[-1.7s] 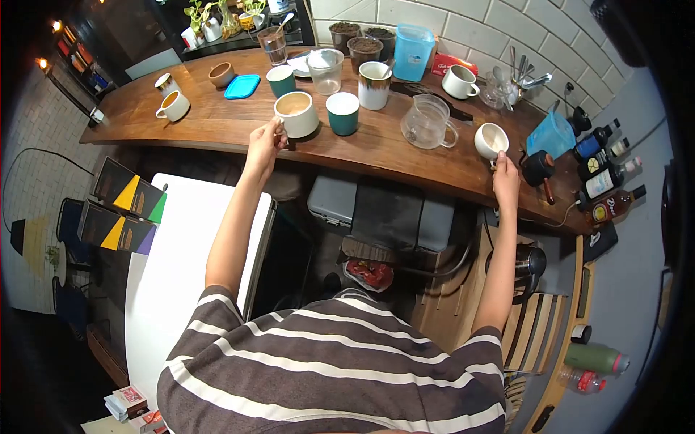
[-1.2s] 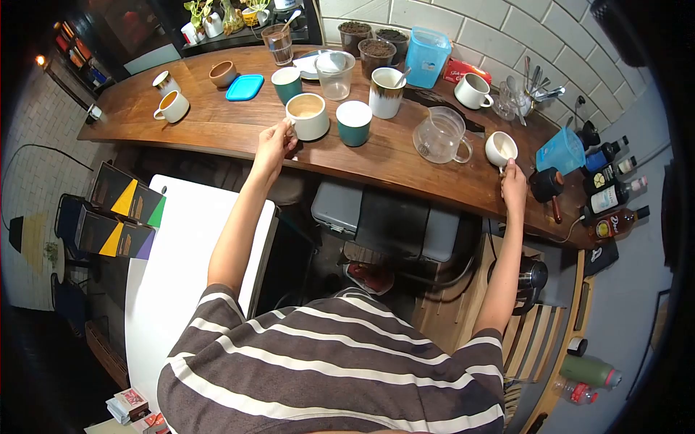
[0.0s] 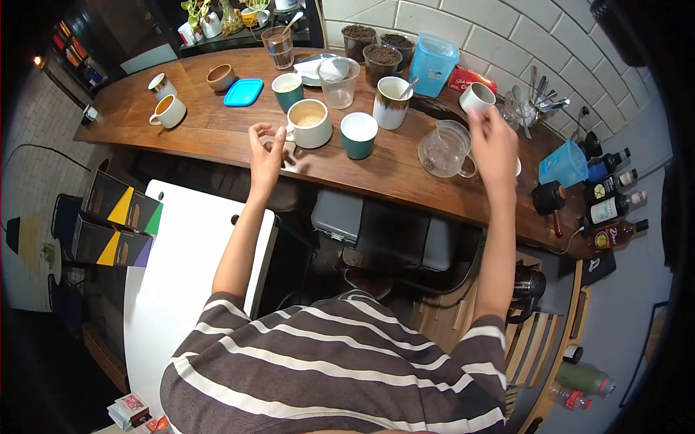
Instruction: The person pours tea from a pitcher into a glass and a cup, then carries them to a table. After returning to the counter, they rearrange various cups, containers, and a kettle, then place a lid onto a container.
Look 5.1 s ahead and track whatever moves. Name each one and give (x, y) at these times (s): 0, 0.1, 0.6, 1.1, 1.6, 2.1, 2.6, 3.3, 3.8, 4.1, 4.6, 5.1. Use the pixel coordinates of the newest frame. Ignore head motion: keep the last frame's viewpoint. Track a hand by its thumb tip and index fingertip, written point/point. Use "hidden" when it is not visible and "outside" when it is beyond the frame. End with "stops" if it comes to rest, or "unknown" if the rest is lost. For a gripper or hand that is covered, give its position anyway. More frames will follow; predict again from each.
metal spoon: (408, 89) (408, 89) (400, 87) (402, 87) (391, 86) (364, 128) (371, 129) (374, 126) (374, 126) hidden hidden hidden
glass serving pot: (445, 150) (445, 150) (445, 150) (445, 150) (445, 150) (445, 150) (445, 150) (445, 151) (420, 234) (445, 335) (456, 419) (461, 424)
left hand: (284, 126)/(270, 125) (279, 135)/(264, 130) (290, 207)/(284, 198) (287, 206)/(280, 199) (296, 211)/(289, 205) (298, 216)/(294, 213) (302, 220)/(301, 223) (348, 235)/(346, 229) (405, 239)/(395, 202) (438, 352)/(447, 309) (448, 423)/(461, 398) (453, 427)/(445, 429)
right hand: (469, 107)/(478, 120) (436, 80)/(453, 93) (401, 70)/(413, 80) (398, 65)/(409, 73) (406, 55)/(416, 66) (371, 100)/(379, 106) (378, 105)/(396, 122) (469, 161)/(468, 168) (420, 268)/(424, 271) (439, 370)/(453, 363) (441, 428)/(483, 417) (447, 431)/(483, 427)

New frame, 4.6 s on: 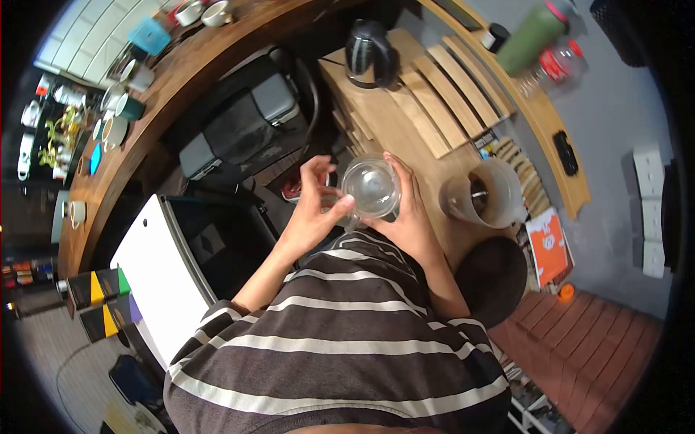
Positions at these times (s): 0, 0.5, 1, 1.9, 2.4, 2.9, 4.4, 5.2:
glass serving pot: (369, 188) (406, 196) (398, 186) (380, 188) (393, 205) (389, 204) (385, 198) (383, 200)
translucent plastic pitcher: (483, 194) (483, 194) (484, 192) (484, 197) (475, 207) (465, 207) (462, 200) (457, 203)
left hand: (353, 199)/(330, 158) (386, 203)/(388, 217) (375, 194)/(365, 213) (363, 191)/(358, 213) (378, 206)/(368, 229) (375, 206)/(366, 229) (365, 199)/(359, 224) (362, 201)/(354, 225)
right hand: (364, 216)/(391, 152) (403, 219)/(445, 175) (522, 210)/(520, 208) (532, 197)/(538, 222) (518, 193)/(537, 215) (496, 198)/(522, 209) (496, 182)/(527, 192) (493, 185)/(524, 197)

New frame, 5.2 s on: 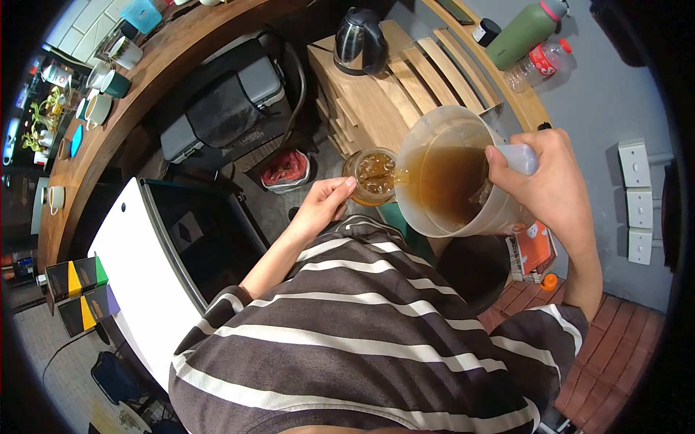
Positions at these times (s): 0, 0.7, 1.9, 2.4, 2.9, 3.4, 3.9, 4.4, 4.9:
glass serving pot: (372, 176) (371, 179) (371, 170) (367, 156) (368, 132) (278, 92) (198, 77) (194, 66) (215, 47)
translucent plastic pitcher: (454, 173) (454, 175) (477, 183) (479, 178) (480, 187) (488, 185) stops
left hand: (352, 175)/(343, 201) (350, 177)/(340, 203) (336, 164)/(326, 193) (322, 153)/(315, 182) (324, 128)/(316, 157) (245, 103)/(241, 124) (178, 93)/(176, 111) (176, 84)/(175, 101) (195, 66)/(195, 81)
right hand: (491, 151)/(519, 166) (490, 156)/(518, 171) (517, 194)/(511, 200) (509, 195)/(503, 197) (510, 207)/(505, 211) (408, 74)/(407, 56) (381, 47)/(389, 33) (374, 43)/(389, 42) (371, 48)/(386, 49)

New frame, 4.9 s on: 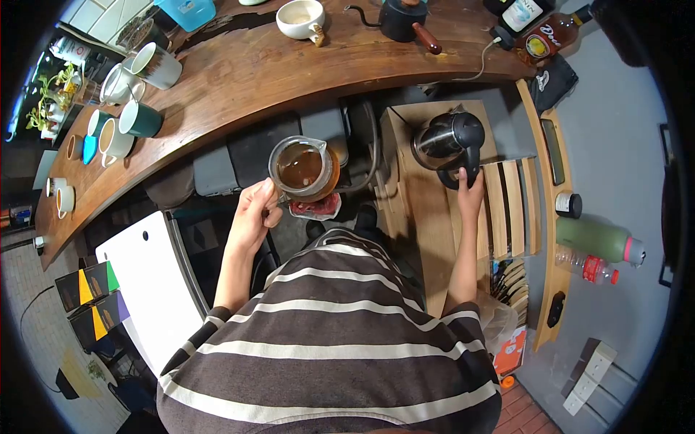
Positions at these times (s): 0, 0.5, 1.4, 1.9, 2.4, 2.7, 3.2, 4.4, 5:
glass serving pot: (304, 169) (308, 165) (190, 73) (192, 63) (187, 64) (184, 67) (199, 75) (193, 45) (175, 18)
left hand: (267, 177)/(266, 200) (271, 177)/(269, 202) (178, 84)/(183, 107) (185, 74)/(191, 92) (169, 97)/(161, 93) (125, 149)/(114, 145) (123, 152)/(109, 149) (123, 151)/(113, 154) (124, 152)/(116, 156)
right hand: (460, 166)/(471, 164) (445, 157)/(452, 146) (255, 114)/(252, 106) (222, 93)/(220, 88) (204, 108)/(204, 97) (187, 109)/(188, 100) (217, 72)/(229, 92) (203, 5)/(211, 22) outside

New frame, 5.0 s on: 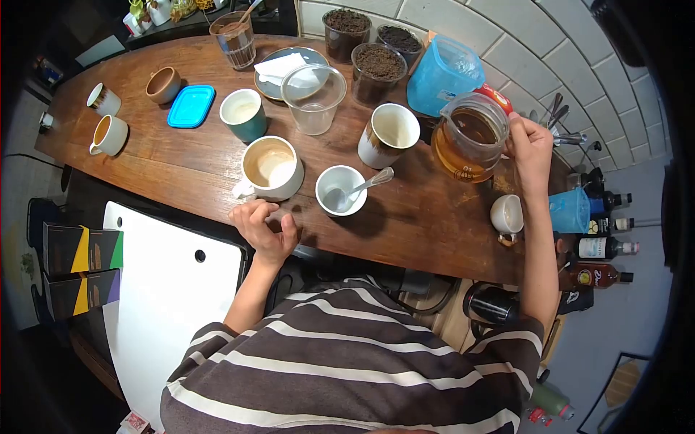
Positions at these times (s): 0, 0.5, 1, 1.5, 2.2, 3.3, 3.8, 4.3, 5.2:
glass serving pot: (470, 138) (478, 137) (469, 130) (462, 124) (463, 120) (451, 118) (448, 119) (451, 123) (517, 203)
right hand: (510, 111)/(511, 142) (522, 113)/(521, 145) (498, 96)/(510, 125) (479, 85)/(503, 110) (476, 78)/(505, 100) (454, 74)/(483, 86) (443, 76)/(473, 84) (452, 82)/(482, 90) (566, 180)/(563, 215)

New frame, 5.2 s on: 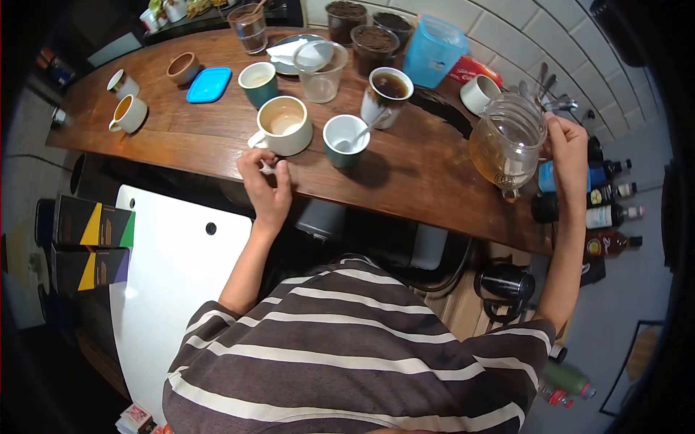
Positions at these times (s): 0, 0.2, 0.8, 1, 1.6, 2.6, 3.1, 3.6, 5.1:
glass serving pot: (507, 141) (542, 170) (572, 189) (570, 179) (555, 169) (542, 160) (547, 160) (545, 173) (457, 163)
left hand: (283, 158)/(272, 154) (294, 177)/(279, 173) (377, 202)/(372, 195) (392, 197)/(387, 188) (390, 195)/(392, 184) unknown
right hand: (545, 108)/(551, 141) (579, 141)/(577, 173) (586, 161)/(596, 179) (580, 153)/(591, 166) (557, 147)/(564, 149) (536, 168)/(542, 171) (539, 174)/(546, 180) (571, 162)/(566, 183) (521, 196)/(524, 196)

